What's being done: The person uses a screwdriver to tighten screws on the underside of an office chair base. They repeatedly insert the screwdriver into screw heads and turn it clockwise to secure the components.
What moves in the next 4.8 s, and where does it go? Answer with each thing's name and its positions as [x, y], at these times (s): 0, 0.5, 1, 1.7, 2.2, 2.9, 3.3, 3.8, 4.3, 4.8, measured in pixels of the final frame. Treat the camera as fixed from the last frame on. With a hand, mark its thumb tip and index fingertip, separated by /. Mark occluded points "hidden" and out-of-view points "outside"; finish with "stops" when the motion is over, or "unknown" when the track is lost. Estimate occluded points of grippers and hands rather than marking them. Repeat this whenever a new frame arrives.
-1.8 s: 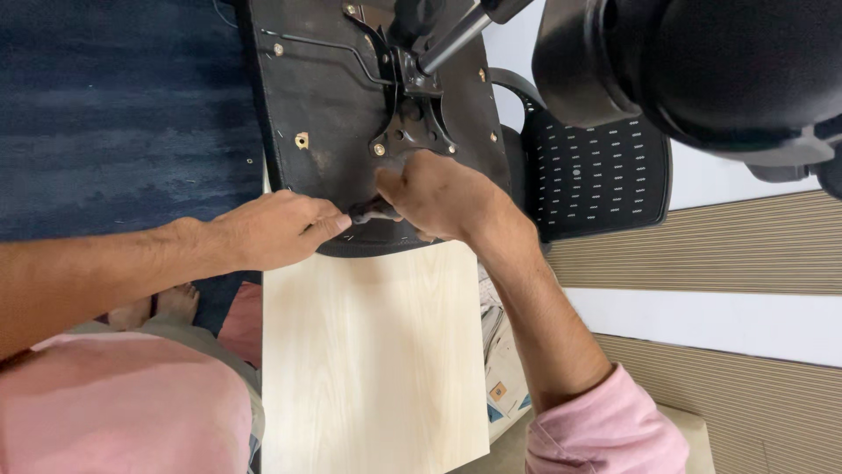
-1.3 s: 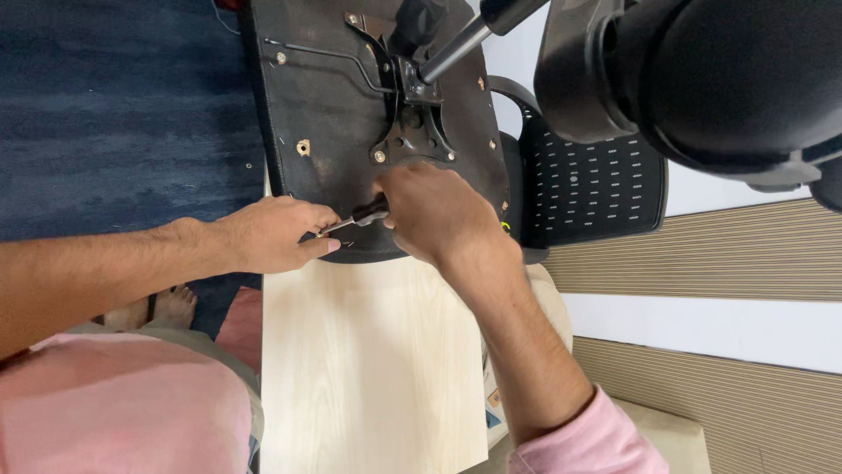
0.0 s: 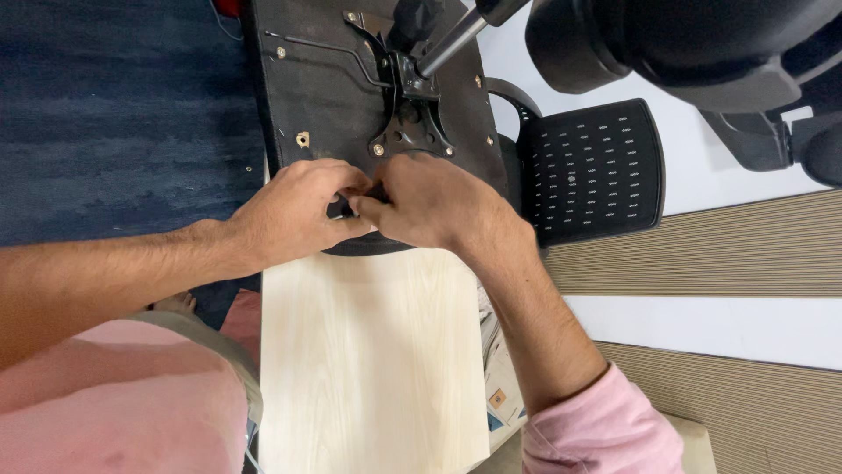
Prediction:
black-handled screwdriver: [353, 203] [356, 205] [365, 217] [353, 213] [356, 204] [355, 203] [357, 203] [350, 203] [353, 198] [351, 207]
left hand: [371, 223]/[367, 197] [370, 224]/[366, 219] [371, 238]/[368, 213] [370, 235]/[365, 201] [364, 222]/[359, 220] [361, 221]/[359, 218] [376, 224]/[375, 203] [363, 226]/[359, 212] [377, 222]/[377, 185] [372, 226]/[365, 204]
right hand: [367, 206]/[398, 220] [359, 212]/[370, 185] [376, 199]/[394, 210] [361, 190]/[392, 224] [364, 205]/[375, 198] [377, 207]/[381, 180] [369, 178]/[404, 223] [359, 175]/[405, 213] [380, 182]/[413, 195] [368, 173]/[415, 203]

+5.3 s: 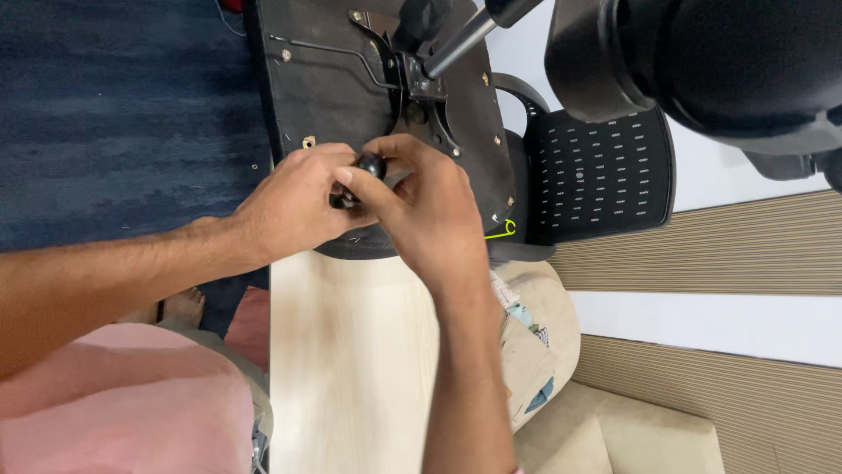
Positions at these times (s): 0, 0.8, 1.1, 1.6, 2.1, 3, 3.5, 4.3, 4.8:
black-handled screwdriver: [353, 187] [365, 185] [365, 188] [373, 191] [362, 180] [372, 190] [379, 192] [368, 193] [379, 185]
left hand: [375, 213]/[355, 190] [349, 192]/[363, 171] [354, 210]/[365, 179] [339, 194]/[362, 178] [350, 202]/[361, 172] [365, 208]/[366, 186] [368, 211]/[375, 181] [364, 215]/[369, 181] [370, 210]/[385, 171]
right hand: [346, 181]/[375, 165] [356, 159]/[385, 147] [369, 172]/[398, 146] [386, 167]/[407, 145] [380, 172]/[392, 149] [395, 182]/[408, 152] [413, 174]/[424, 148] [389, 169]/[398, 147] [412, 175]/[420, 144]

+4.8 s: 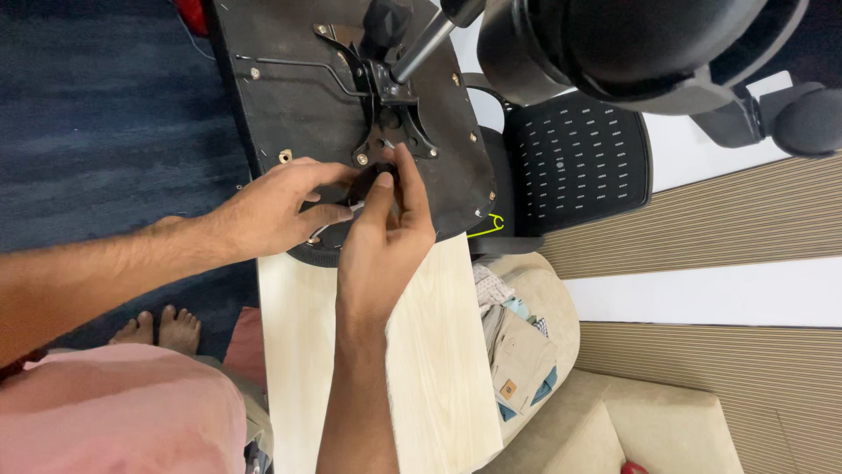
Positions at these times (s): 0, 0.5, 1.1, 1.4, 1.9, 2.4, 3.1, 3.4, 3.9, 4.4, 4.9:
left hand: [353, 216]/[365, 177] [357, 212]/[373, 181] [348, 227]/[346, 199] [353, 225]/[354, 192] [357, 217]/[366, 188] [357, 224]/[359, 188] [356, 221]/[361, 194] [351, 216]/[355, 193] [343, 214]/[352, 195] [361, 222]/[363, 185] [355, 224]/[359, 192]
right hand: [387, 177]/[394, 147] [384, 179]/[385, 148] [363, 172]/[371, 156] [372, 187]/[374, 144] [359, 190]/[360, 145] [344, 185]/[361, 159] [353, 187]/[360, 157] [356, 187]/[362, 152] [355, 181]/[360, 149] [357, 180]/[371, 155] [352, 180]/[371, 161]

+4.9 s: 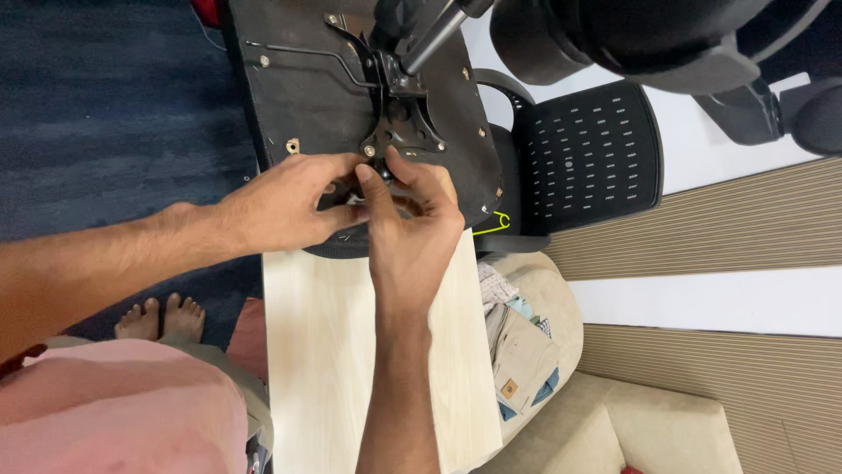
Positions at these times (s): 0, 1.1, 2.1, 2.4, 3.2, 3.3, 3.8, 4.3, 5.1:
black-handled screwdriver: [358, 188] [356, 184] [356, 201] [354, 187] [356, 190] [357, 183] [365, 208] [359, 198] [355, 198]
left hand: [364, 215]/[369, 184] [353, 194]/[363, 182] [360, 223]/[354, 198] [349, 202]/[359, 189] [367, 207]/[367, 172] [356, 200]/[363, 168] [371, 228]/[379, 199] [361, 217]/[374, 193] [352, 220]/[363, 189]
right hand: [364, 170]/[383, 152] [360, 168]/[377, 141] [358, 157]/[387, 186] [354, 167]/[372, 144] [368, 166]/[394, 172] [364, 163]/[387, 145] [376, 162]/[400, 196] [375, 182]/[384, 156] [368, 180]/[384, 159]

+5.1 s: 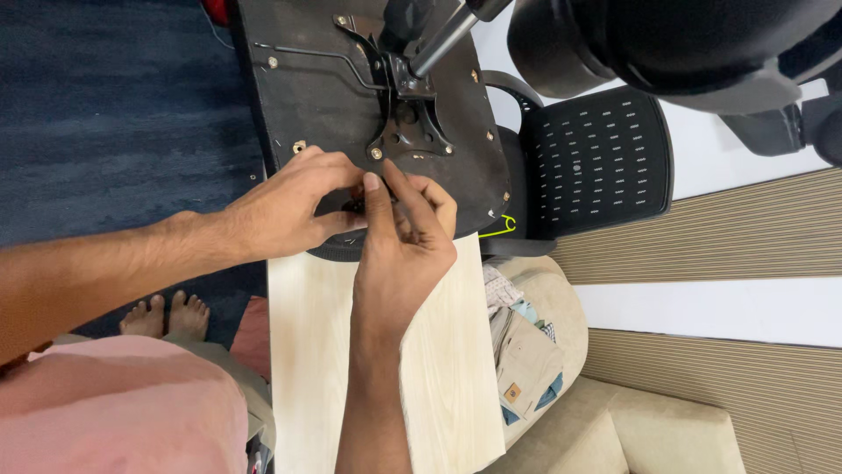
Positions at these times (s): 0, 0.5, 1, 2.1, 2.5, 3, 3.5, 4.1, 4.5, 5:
black-handled screwdriver: [360, 200] [369, 198] [370, 191] [362, 197] [359, 199] [367, 193] [363, 183] [360, 187] [366, 192] [363, 206]
left hand: [358, 222]/[368, 191] [362, 219]/[376, 178] [366, 216]/[382, 178] [361, 225]/[356, 183] [362, 223]/[357, 184] [371, 224]/[382, 173] [370, 214]/[376, 180] [358, 225]/[369, 190] [370, 222]/[379, 188] [378, 234]/[379, 204]
right hand: [374, 183]/[390, 161] [385, 176]/[404, 154] [385, 182]/[409, 155] [369, 173]/[382, 157] [371, 175]/[386, 156] [385, 173]/[405, 142] [386, 166]/[391, 139] [374, 183]/[374, 146] [377, 186]/[380, 153] [370, 182]/[395, 160]

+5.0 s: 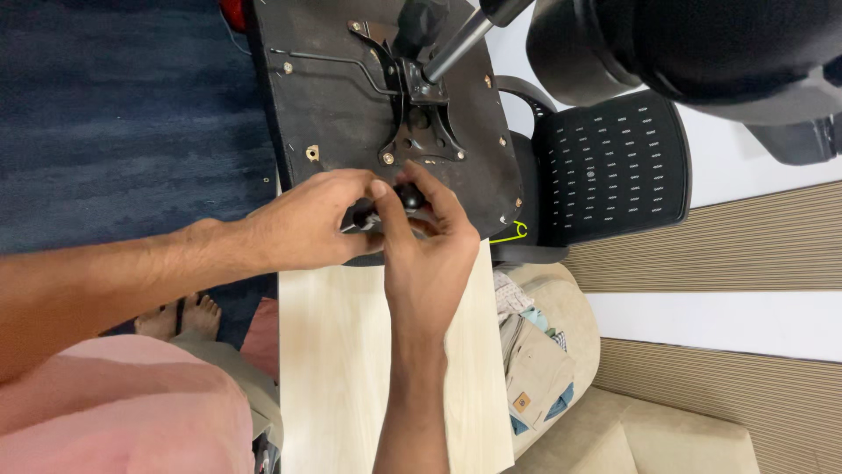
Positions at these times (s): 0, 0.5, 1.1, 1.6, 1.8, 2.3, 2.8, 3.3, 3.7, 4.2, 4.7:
black-handled screwdriver: [372, 211] [372, 211] [376, 208] [385, 197] [376, 207] [368, 200] [380, 205] [376, 204] [370, 195] [373, 207] [376, 212]
left hand: [386, 239]/[388, 209] [396, 240]/[397, 191] [385, 222]/[387, 207] [380, 215]/[382, 191] [397, 248]/[390, 194] [374, 227]/[371, 195] [377, 224]/[393, 189] [375, 229]/[385, 197] [371, 224]/[378, 204] [386, 235]/[381, 216] [375, 236]/[382, 213]
right hand: [380, 188]/[405, 166] [380, 183]/[397, 171] [380, 195]/[389, 160] [395, 200]/[411, 161] [383, 193]/[415, 197] [370, 196]/[398, 181] [375, 195]/[389, 161] [381, 190]/[387, 161] [378, 193]/[392, 159] [374, 191]/[401, 183] [378, 169]/[414, 223]

